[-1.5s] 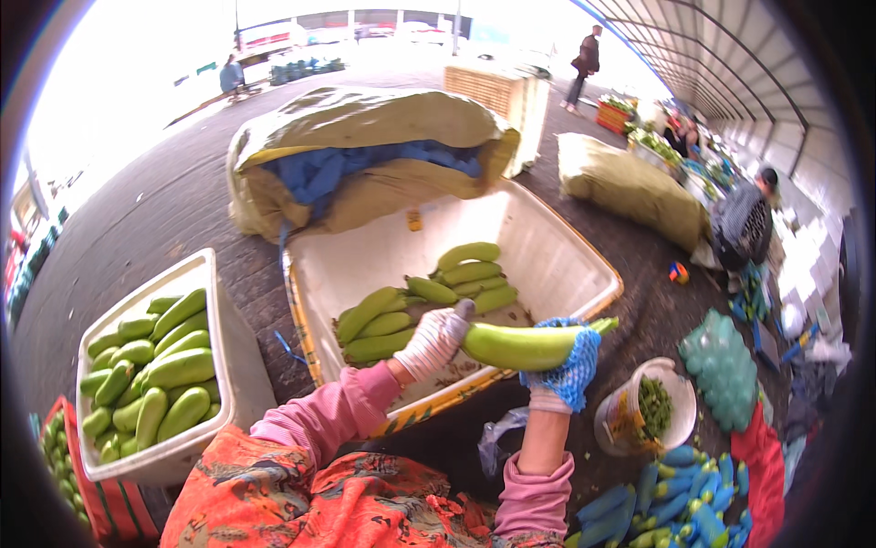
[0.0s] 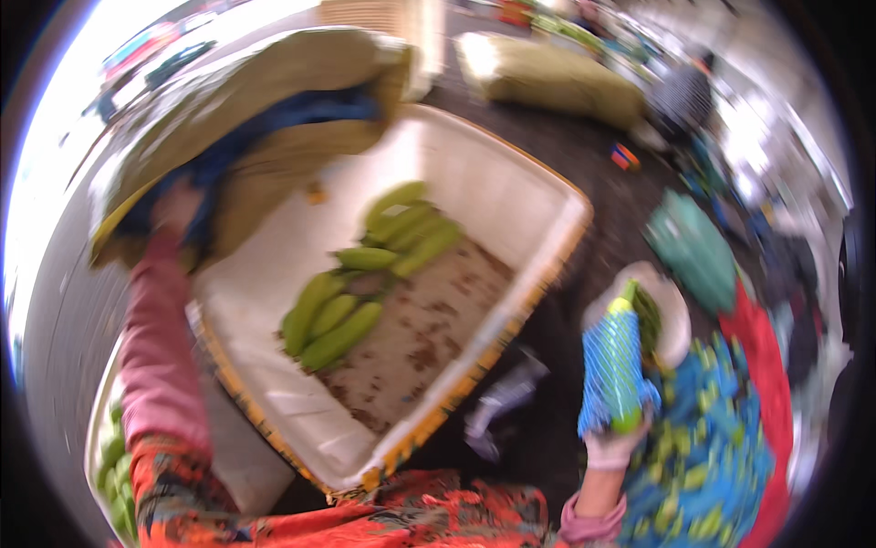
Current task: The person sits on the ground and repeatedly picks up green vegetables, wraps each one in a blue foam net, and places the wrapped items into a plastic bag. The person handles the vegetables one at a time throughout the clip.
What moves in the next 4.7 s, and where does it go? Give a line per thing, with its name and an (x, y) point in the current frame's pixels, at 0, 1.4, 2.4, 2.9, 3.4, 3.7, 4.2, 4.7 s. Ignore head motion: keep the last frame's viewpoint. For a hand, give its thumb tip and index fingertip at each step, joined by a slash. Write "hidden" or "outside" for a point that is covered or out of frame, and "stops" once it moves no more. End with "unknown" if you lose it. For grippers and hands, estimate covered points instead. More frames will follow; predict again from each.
green zucchini: (307, 310) (307, 310) (307, 310) (316, 290) (408, 251) (424, 343) (369, 348) (410, 372)
blue foam net: hidden (501, 367) (486, 266) (534, 293) (513, 342) (488, 378) (451, 413) (436, 368)
left hand: (199, 193)/(191, 191) (500, 360)/(488, 364) (549, 321)/(548, 299) (324, 314)/(299, 294) (381, 191)/(418, 199) (377, 245)/(408, 254) (414, 300)/(383, 266) (388, 337)/(386, 307)
right hand: (644, 387)/(618, 372) (733, 450)/(740, 420) (527, 365)/(538, 339) (507, 307)/(517, 278) (480, 363)/(484, 329) (440, 390)/(447, 380) (426, 423)/(424, 360) (519, 397)/(477, 370)

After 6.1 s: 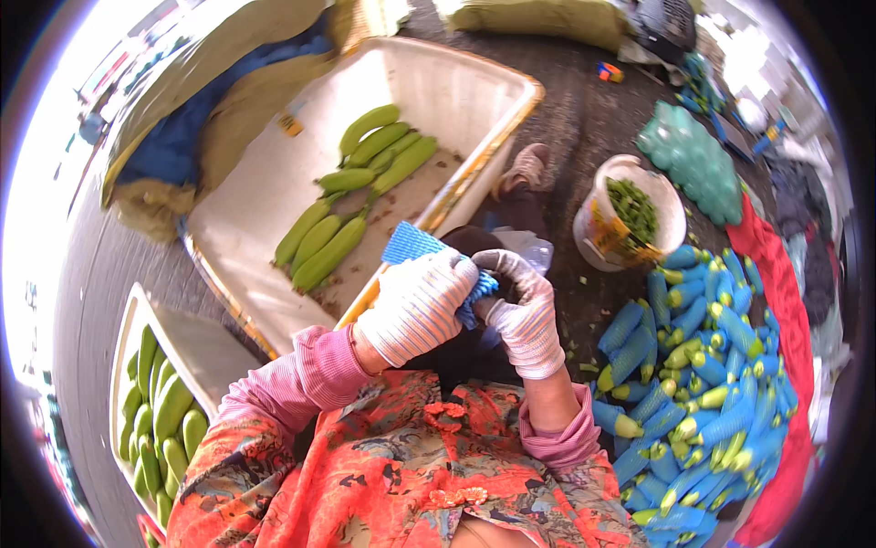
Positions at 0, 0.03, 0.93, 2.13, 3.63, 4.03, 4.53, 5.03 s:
green zucchini: (330, 253) (330, 253) (330, 253) (305, 143) (321, 213) (314, 235) (508, 192) (610, 312)
blue foam net: (427, 258) (414, 252) (444, 145) (467, 241) (388, 279) (377, 260) (534, 223) (615, 328)
left hand: (451, 287)/(452, 266) (450, 305)/(456, 278) (509, 189)/(499, 166) (249, 123)/(263, 106) (337, 273)/(333, 275) (343, 215)/(325, 211) (284, 194)/(275, 186) (205, 163)/(204, 160)
right hand: (487, 290)/(497, 252) (462, 296)/(465, 260) (476, 202)/(481, 192) (435, 215)/(433, 194) (378, 290)/(371, 247) (357, 243)/(354, 223) (486, 261)/(491, 234) (587, 367)/(613, 330)

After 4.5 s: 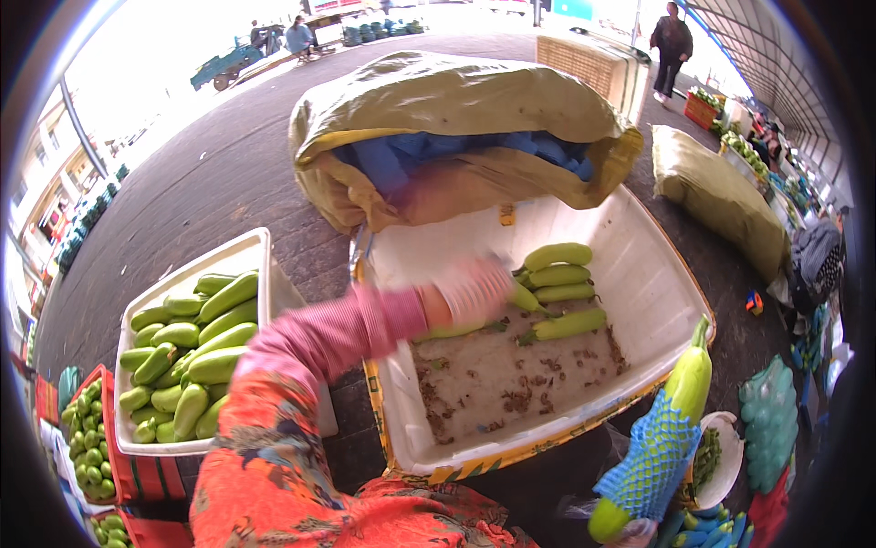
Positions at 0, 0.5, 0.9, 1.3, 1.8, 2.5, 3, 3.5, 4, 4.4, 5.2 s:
green zucchini: (658, 436) (630, 545) (636, 527) outside outside hidden hidden hidden hidden hidden hidden
blue foam net: (650, 459) outside (637, 535) outside outside hidden hidden hidden hidden hidden hidden
green zucchini: (447, 304) (447, 304) (447, 304) (447, 304) (447, 304) (447, 304) (447, 304) (447, 304) (440, 304) (473, 319) (662, 401)
blue foam net: hidden (434, 206) (539, 373) (571, 360) (585, 402) (604, 480) (572, 420) (606, 386) (641, 363) (635, 359) (643, 426)
left hand: (493, 296)/(490, 281) (430, 191)/(430, 186) (531, 371)/(538, 359) (575, 367)/(584, 358) (614, 368)/(617, 349) (602, 494)/(614, 481) (546, 481)/(568, 451) (629, 365)/(622, 364) (495, 306)/(486, 293) (489, 304)/(483, 286) (593, 359)/(573, 380)
right hand: (600, 467)/(615, 444) outside (598, 546)/(626, 537) outside outside outside (562, 456)/(589, 434) (611, 430)/(628, 398) (633, 357)/(633, 332) (607, 359)/(615, 331) (688, 389)/(677, 362)

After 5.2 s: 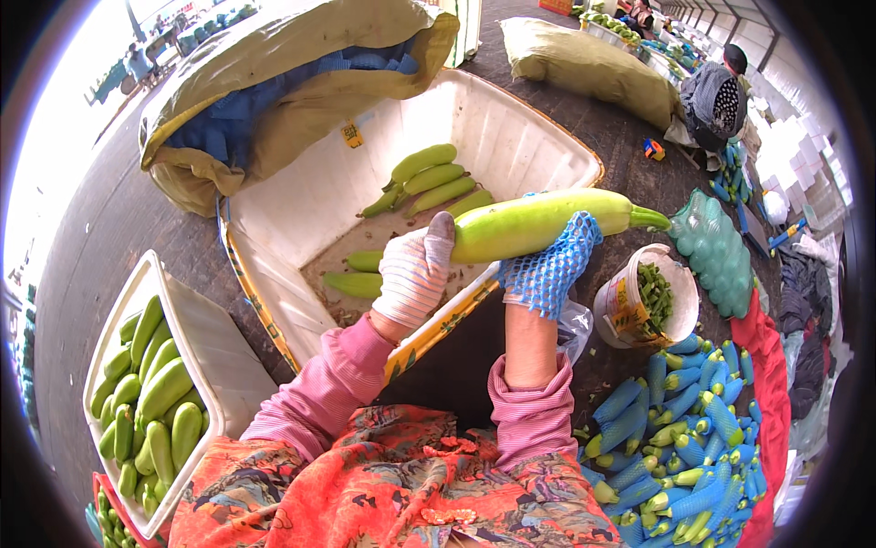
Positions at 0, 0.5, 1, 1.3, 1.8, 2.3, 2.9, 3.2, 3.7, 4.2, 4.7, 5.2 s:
green zucchini: (537, 223) (557, 301) (538, 321) (554, 294) (406, 246) (427, 256) (616, 337) (653, 375) hidden hidden hidden hidden
blue foam net: (550, 269) (534, 282) (519, 282) (540, 271) (568, 292) (514, 348) (609, 373) (628, 400) hidden hidden hidden hidden
blue foam net: hidden hidden hidden hidden hidden hidden hidden (402, 261) (455, 250) (507, 279) (497, 195) (560, 250)
left hand: (449, 215)/(449, 248) (433, 247)/(427, 265) (452, 259)/(438, 264) (391, 287)/(383, 274) (433, 272)/(446, 236) (476, 376)/(482, 350) (259, 135)/(252, 123) (379, 256)/(388, 233) (477, 268)/(463, 267) (487, 295)/(490, 271) (547, 262)/(546, 248) (422, 185)/(408, 159)
right hand: (580, 216)/(557, 195) (575, 233)/(547, 208) (555, 241)/(527, 213) (572, 215)/(545, 195) (559, 216)/(533, 190) (495, 332)/(505, 285) (589, 416)/(587, 411) (597, 409)/(607, 399) (738, 452)/(751, 448) (482, 311)/(494, 286) (526, 270)/(529, 253) (533, 252)/(544, 221)

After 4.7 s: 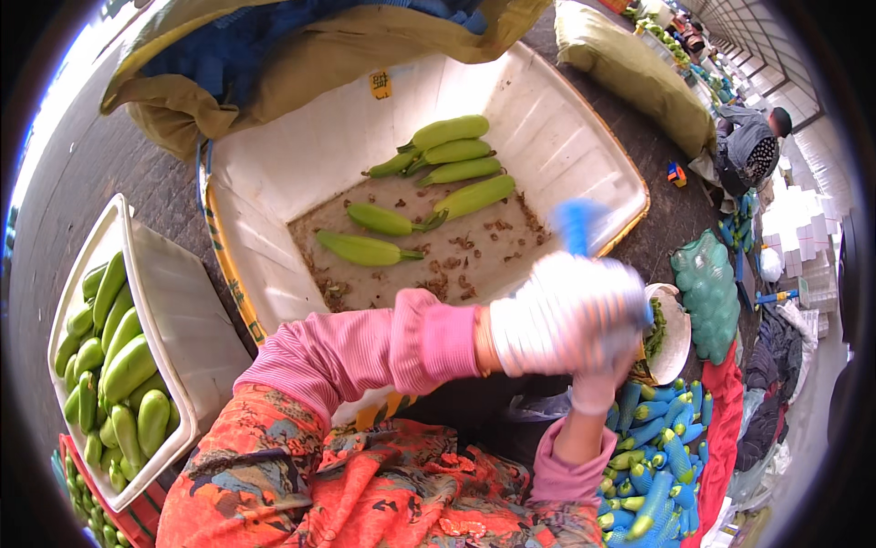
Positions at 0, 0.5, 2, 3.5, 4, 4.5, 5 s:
curved green zucchini: (449, 132) (473, 129) (406, 304) stops
green zucchini: (456, 151) (456, 151) (466, 180) (519, 261) (632, 399) (594, 429) hidden
blue foam net: (580, 236) (599, 288) (571, 239) (510, 315) (618, 428) (597, 431) hidden
blue foam net: hidden hidden hidden hidden hidden (503, 254) (547, 353)
left hand: (612, 335)/(616, 318) (456, 157)/(445, 123) (436, 206)/(447, 213) (473, 254)/(475, 242) (388, 45)/(386, 34) (502, 255)/(507, 233) (535, 402)/(539, 392)
right hand: (589, 338)/(593, 313) (570, 279)/(590, 248) (541, 216)/(541, 202) (483, 347)/(496, 297) (626, 425)/(630, 405) (584, 427)/(609, 416) (552, 415)/(567, 387)

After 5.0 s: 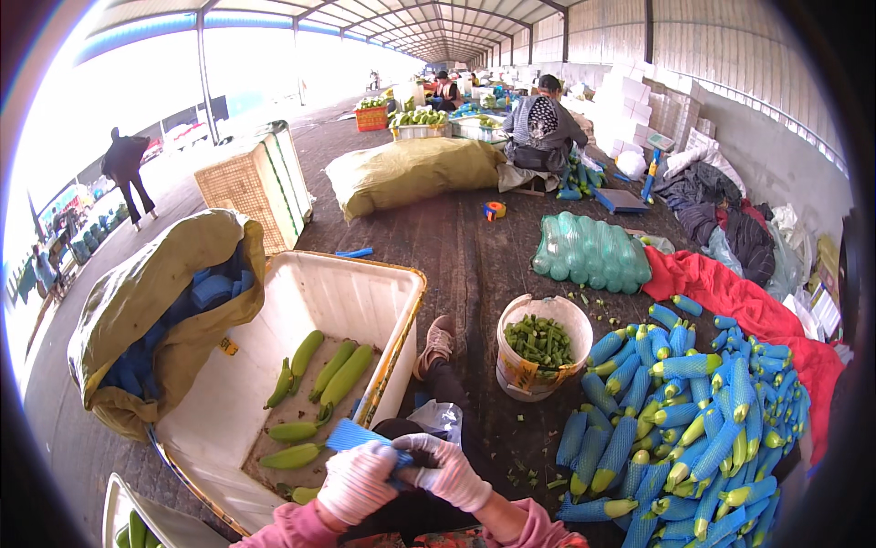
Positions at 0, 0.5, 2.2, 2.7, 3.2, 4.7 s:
green zucchini: (346, 375) (346, 375) (346, 375) (346, 375) (348, 376) (318, 396)
blue foam net: (361, 440) (302, 417) (302, 414) (370, 348) (412, 354) (406, 448)
left hand: (402, 473)/(392, 465) (318, 433)/(314, 417) (280, 402)/(286, 400) (395, 401)/(396, 381) (353, 385)/(339, 368) (376, 494)/(382, 486)
right hand: (398, 472)/(391, 449) (306, 433)/(301, 412) (337, 438)/(334, 434) (375, 382)/(376, 371) (408, 362)/(407, 352) (355, 460)/(337, 431)

